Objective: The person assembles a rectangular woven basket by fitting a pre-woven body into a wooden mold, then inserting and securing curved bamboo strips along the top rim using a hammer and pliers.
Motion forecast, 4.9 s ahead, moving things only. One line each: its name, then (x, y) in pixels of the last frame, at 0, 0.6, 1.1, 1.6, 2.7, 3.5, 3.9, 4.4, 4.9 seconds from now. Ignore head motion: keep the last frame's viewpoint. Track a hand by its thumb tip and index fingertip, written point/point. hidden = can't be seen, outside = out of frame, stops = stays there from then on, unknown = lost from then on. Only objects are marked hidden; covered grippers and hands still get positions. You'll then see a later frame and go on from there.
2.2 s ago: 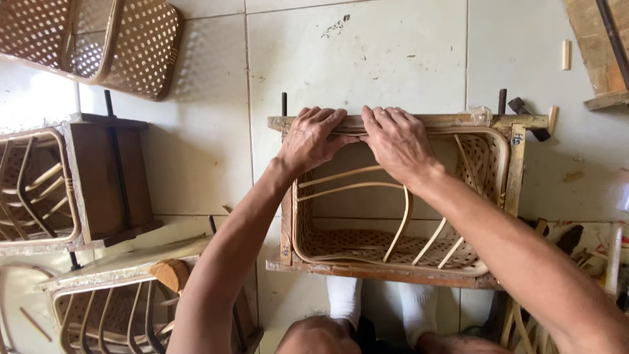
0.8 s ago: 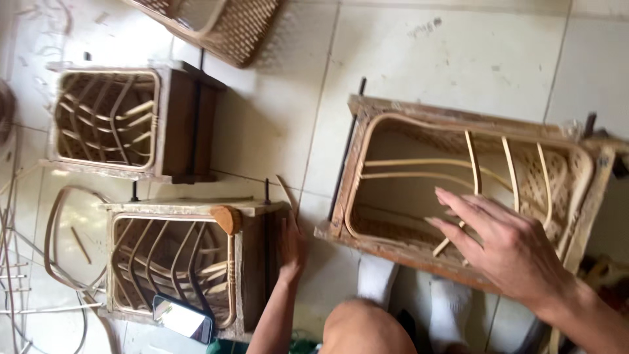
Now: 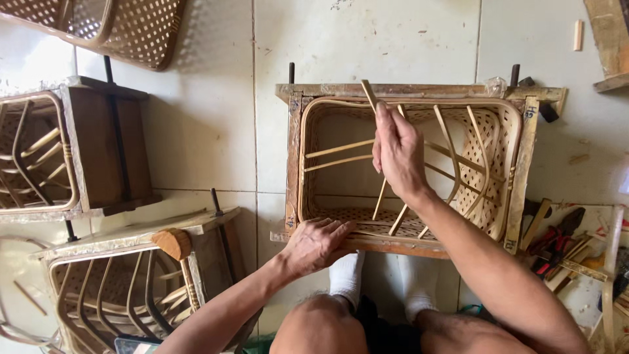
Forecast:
wooden mold with woven basket: (411, 169) (402, 169) (397, 166) (399, 163) (404, 151) (397, 178) stops
curved bamboo strip: (385, 152) (383, 168) (381, 165) (378, 168) (367, 164) stops
ball-peen hammer: (525, 263) (525, 263) (525, 263) (525, 263) (525, 263) (525, 263) (525, 263) (525, 263) (601, 254)
left hand: (351, 256)/(352, 221) (349, 254)/(349, 230) (350, 251)/(348, 228) (346, 143)/(344, 108) (355, 103)/(351, 67) (327, 242)/(327, 240) (333, 245)/(332, 244) (270, 306)/(272, 301) (282, 168)/(262, 141)
right hand: (385, 112)/(370, 116) (372, 140)/(377, 111) (380, 133)/(384, 106) (370, 135)/(372, 111) (362, 122)/(378, 88) (538, 242)/(544, 236) (522, 239)/(528, 235) (477, 258)/(495, 245) (589, 253)/(576, 241)

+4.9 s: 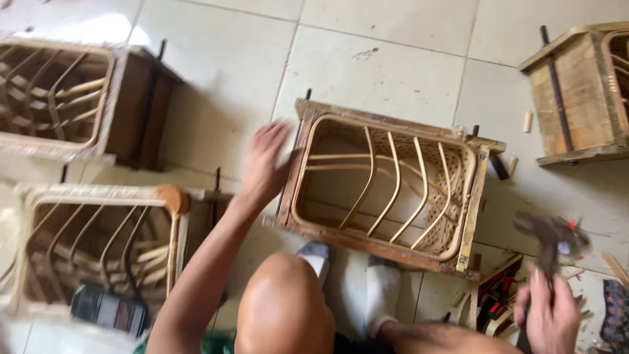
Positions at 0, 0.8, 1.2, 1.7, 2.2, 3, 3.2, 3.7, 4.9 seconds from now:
wooden mold with woven basket: (383, 189) (385, 180) (375, 176) (376, 167) (373, 174) (386, 167) (385, 168) (378, 169) (380, 171)
ball-peen hammer: (543, 280) (419, 131) (415, 140) (420, 128) (360, 118) (324, 158) (323, 161) (366, 228) (466, 300)
left hand: (295, 158)/(286, 129) (357, 123)/(349, 100) (353, 116)/(349, 104) (334, 128)/(318, 93) (291, 179)/(279, 162) (284, 196)/(278, 182) (283, 196)/(281, 186) (295, 221)/(293, 195) (302, 235)/(336, 221)
right hand: (534, 276)/(524, 269) (413, 139)/(406, 138) (412, 146)/(406, 146) (410, 128)/(407, 128) (350, 125)/(347, 129) (317, 163)/(312, 144) (316, 166)/(311, 148) (363, 238)/(356, 217) (454, 306)/(462, 281)

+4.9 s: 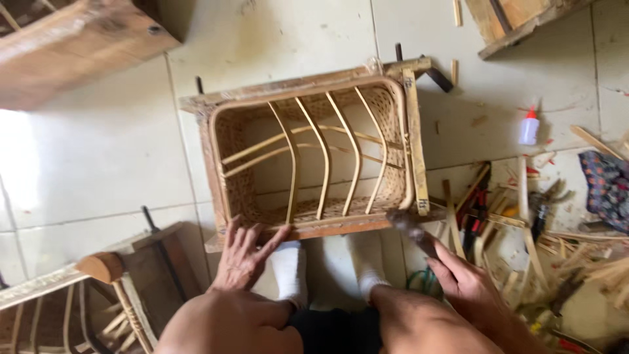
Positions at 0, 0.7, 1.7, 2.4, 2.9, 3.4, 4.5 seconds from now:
wooden mold with woven basket: (313, 155) (325, 157) (320, 150) (329, 150) (285, 94) (288, 61) (251, 121)
ball-peen hammer: (440, 261) (344, 247) (347, 96) (342, 68) (442, 108) (401, 185) (404, 159)
left hand: (260, 251)/(286, 228) (270, 245)/(260, 222) (216, 63)/(220, 61) (240, 181)/(224, 168) (236, 131)/(202, 117) (215, 59)/(199, 41) (283, 202)/(267, 174)
right hand: (432, 267)/(434, 238) (335, 259)/(317, 230) (336, 101)/(332, 93) (325, 77)/(334, 73) (423, 96)/(432, 110) (396, 169)/(384, 168) (372, 152)/(376, 162)

